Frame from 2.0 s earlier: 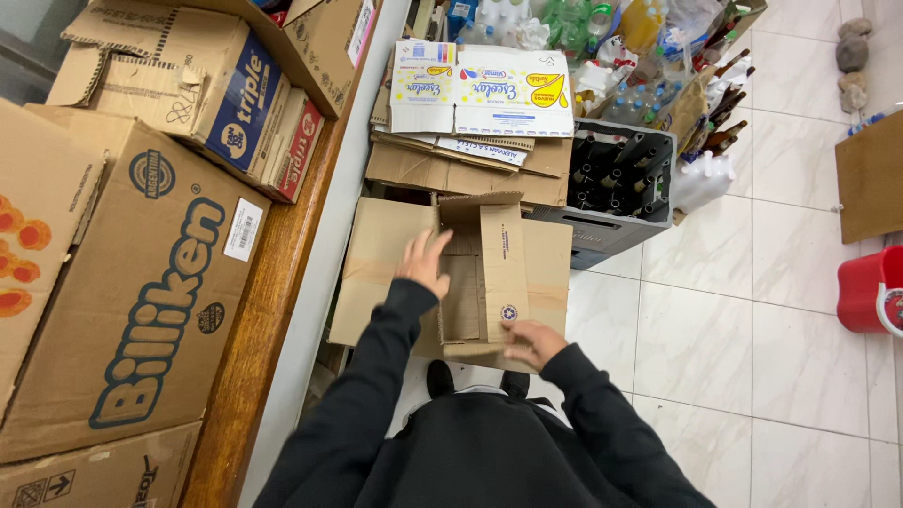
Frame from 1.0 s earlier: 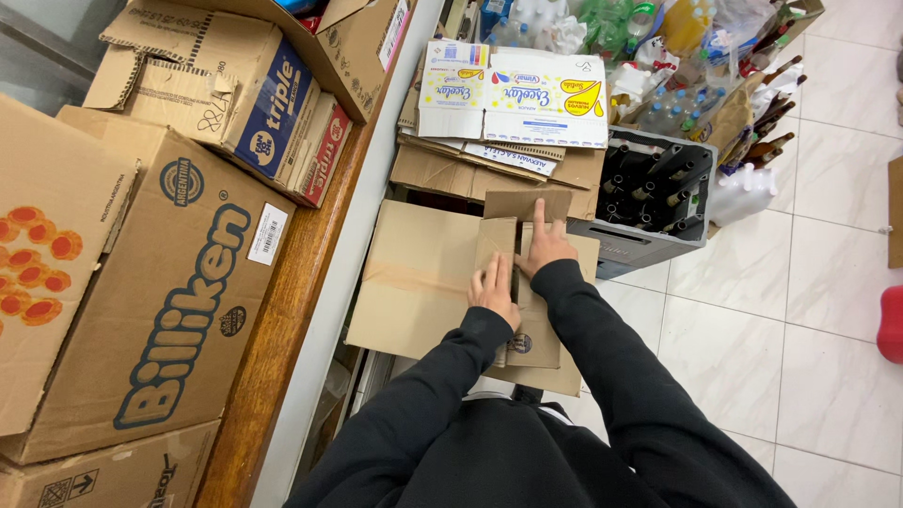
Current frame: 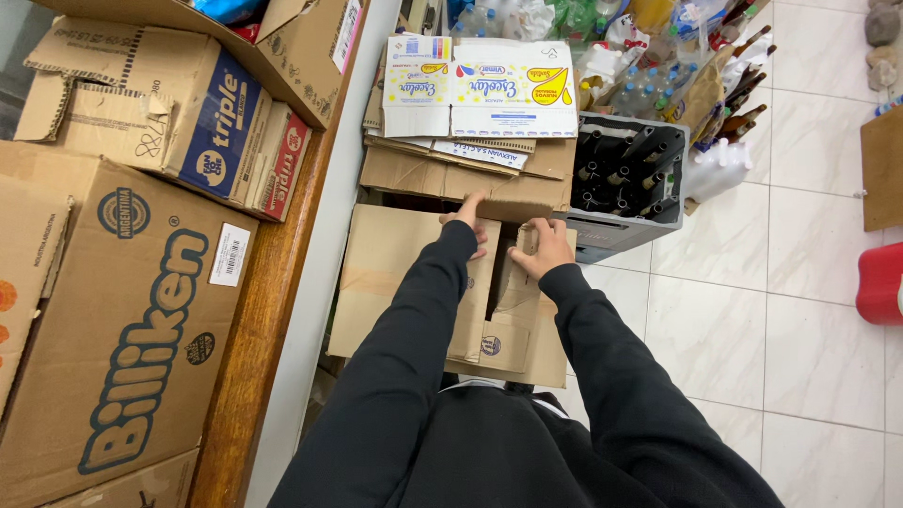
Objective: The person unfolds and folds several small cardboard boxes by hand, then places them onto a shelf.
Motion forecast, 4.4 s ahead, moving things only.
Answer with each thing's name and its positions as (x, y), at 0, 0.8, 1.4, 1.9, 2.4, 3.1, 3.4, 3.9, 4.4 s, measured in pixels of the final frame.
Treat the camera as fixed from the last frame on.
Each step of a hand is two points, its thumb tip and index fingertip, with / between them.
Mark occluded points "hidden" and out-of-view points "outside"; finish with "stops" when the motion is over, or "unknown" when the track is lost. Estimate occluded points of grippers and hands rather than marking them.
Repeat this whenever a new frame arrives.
small brown cardboard box: (498, 292) (496, 295) (494, 298) (465, 311) (459, 334) outside outside outside outside
left hand: (485, 190)/(457, 221) (471, 249)/(491, 235) (456, 378)/(440, 317) (402, 317)/(381, 298) (417, 357)/(383, 333) outside outside outside outside
right hand: (512, 249)/(530, 226) (529, 259)/(543, 230) (516, 258)/(536, 228) (527, 319)/(542, 302) (527, 340)/(530, 313) outside/(391, 459) outside outside outside

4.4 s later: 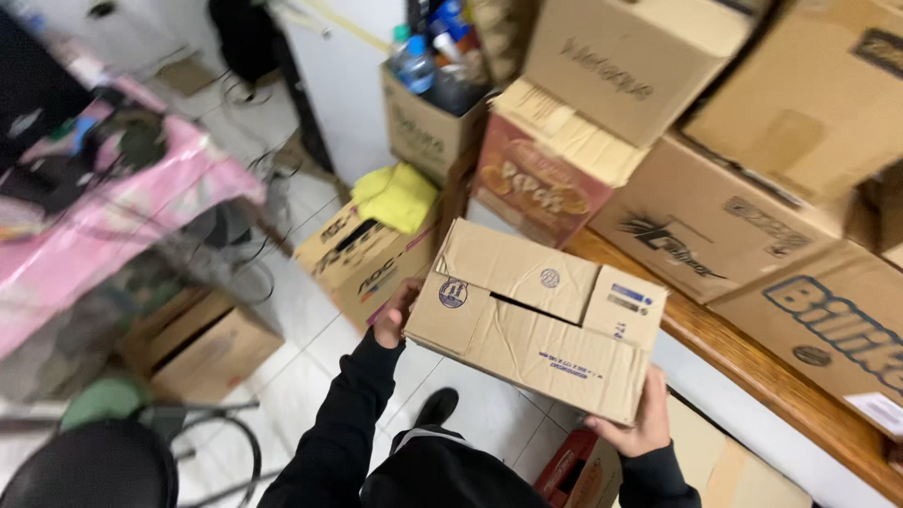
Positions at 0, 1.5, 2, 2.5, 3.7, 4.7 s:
small brown cardboard box: (533, 319) (355, 205) (358, 206) (357, 210) hidden hidden
left hand: (394, 314)/(426, 293) (326, 227)/(291, 221) (321, 236)/(290, 234) (329, 271)/(319, 275) outside outside
right hand: (591, 418)/(634, 357) (411, 185)/(416, 187) (414, 189)/(422, 187) (456, 247)/(462, 236) outside outside

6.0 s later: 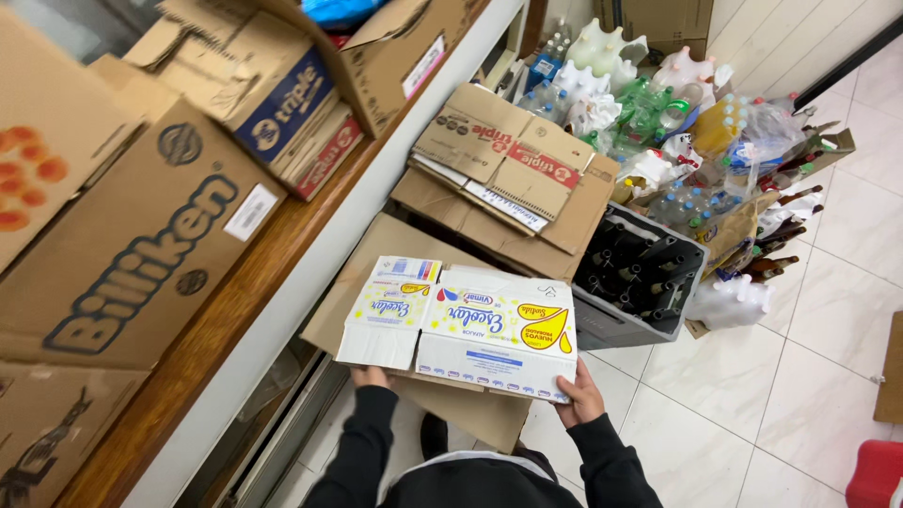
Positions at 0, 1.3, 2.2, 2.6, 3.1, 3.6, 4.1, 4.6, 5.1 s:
left hand: (372, 344)/(361, 341) (347, 322)/(348, 292) (383, 340)/(391, 321) (399, 367)/(403, 319) (400, 370)/(409, 316) (420, 390)/(425, 324) (414, 368)/(424, 332) (429, 405)/(444, 362) (439, 395)/(444, 361)
right hand: (556, 376)/(560, 346) (533, 373)/(555, 346) (510, 330)/(533, 325) (438, 434)/(472, 354) (440, 431)/(451, 381) (461, 376)/(484, 359) (508, 287)/(523, 250) (514, 284)/(522, 254) (497, 304)/(508, 280)

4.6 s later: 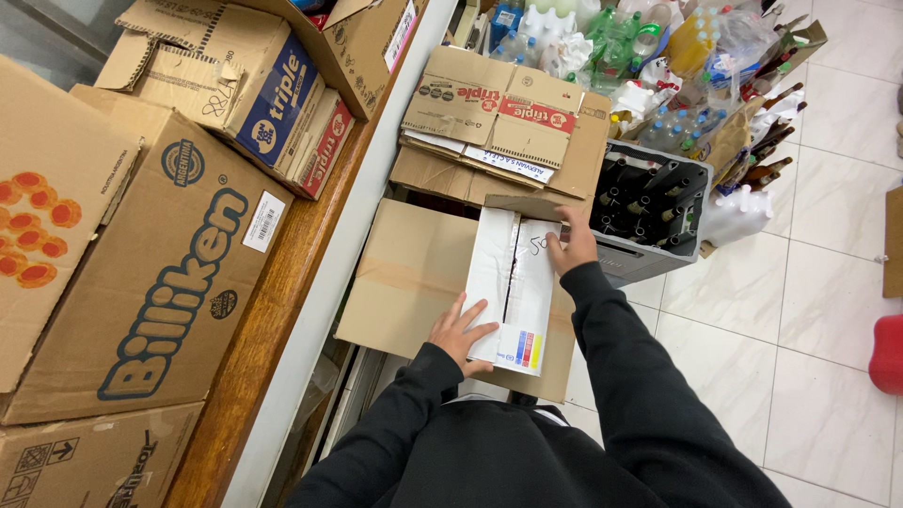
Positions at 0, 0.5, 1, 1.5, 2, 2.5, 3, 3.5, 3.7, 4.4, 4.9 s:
white Escolar cardboard box: (511, 288) (513, 289) (513, 286) (529, 288) (531, 291) (531, 304) (531, 303) (526, 304) (521, 301) (514, 256) (495, 273)
left hand: (492, 369)/(497, 326) (500, 358)/(495, 325) (506, 251)/(516, 192) (512, 254)/(521, 202) (512, 258)/(537, 210) (500, 230)/(503, 235) (500, 242)/(521, 229) (499, 236)/(485, 209) (478, 257)/(462, 256) (450, 285)/(456, 252) (470, 297)/(459, 292)
right hand: (549, 235)/(552, 203) (536, 258)/(541, 232) (519, 264)/(558, 217) (538, 252)/(540, 216) (537, 253)/(558, 219) (537, 254)/(564, 219) (543, 251)/(567, 214) (537, 252)/(558, 223) (542, 251)/(560, 247) (588, 292)/(561, 266) (516, 360)/(529, 299)

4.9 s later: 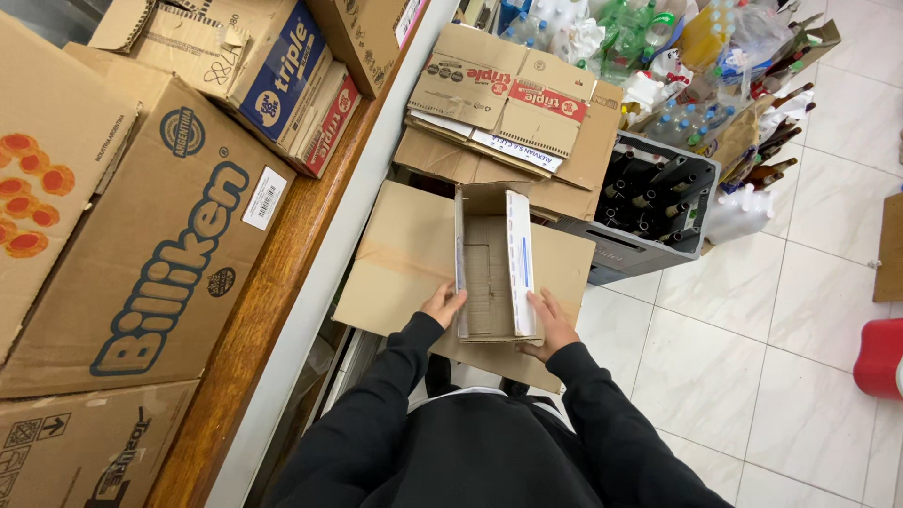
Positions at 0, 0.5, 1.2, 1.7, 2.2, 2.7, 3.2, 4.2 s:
white Escolar cardboard box: (495, 265) (496, 275) (498, 280) (511, 289) (512, 286) (510, 293) (508, 292) (466, 312)
left hand: (469, 288)/(457, 282) (459, 318)/(459, 301) (482, 316)/(476, 273) (509, 302)/(495, 278) (500, 181)/(487, 225) (499, 237)/(486, 226) (497, 267)/(497, 240) (427, 309)/(399, 282)
right hand: (513, 353)/(528, 292) (508, 312)/(523, 297) (495, 253)/(520, 203) (518, 250)/(527, 230) (519, 253)/(536, 234) (535, 255)/(550, 239) (521, 251)/(547, 224) (539, 307)/(534, 306)

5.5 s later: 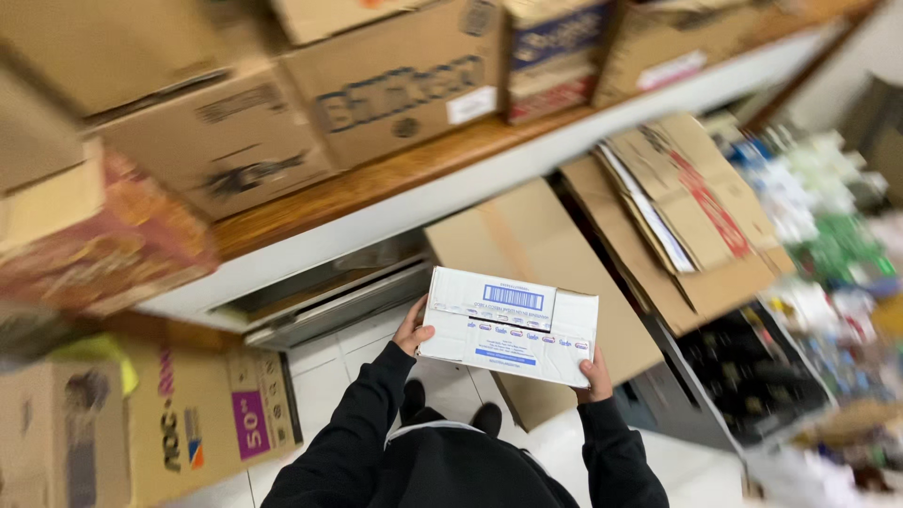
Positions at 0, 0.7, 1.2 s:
white Escolar cardboard box: (509, 326) (321, 314) (206, 415)
left hand: (439, 324)/(431, 288) (233, 368)/(228, 339) outside/(126, 492)
right hand: (576, 349)/(578, 320) (404, 302)/(398, 273) (278, 370)/(261, 344)

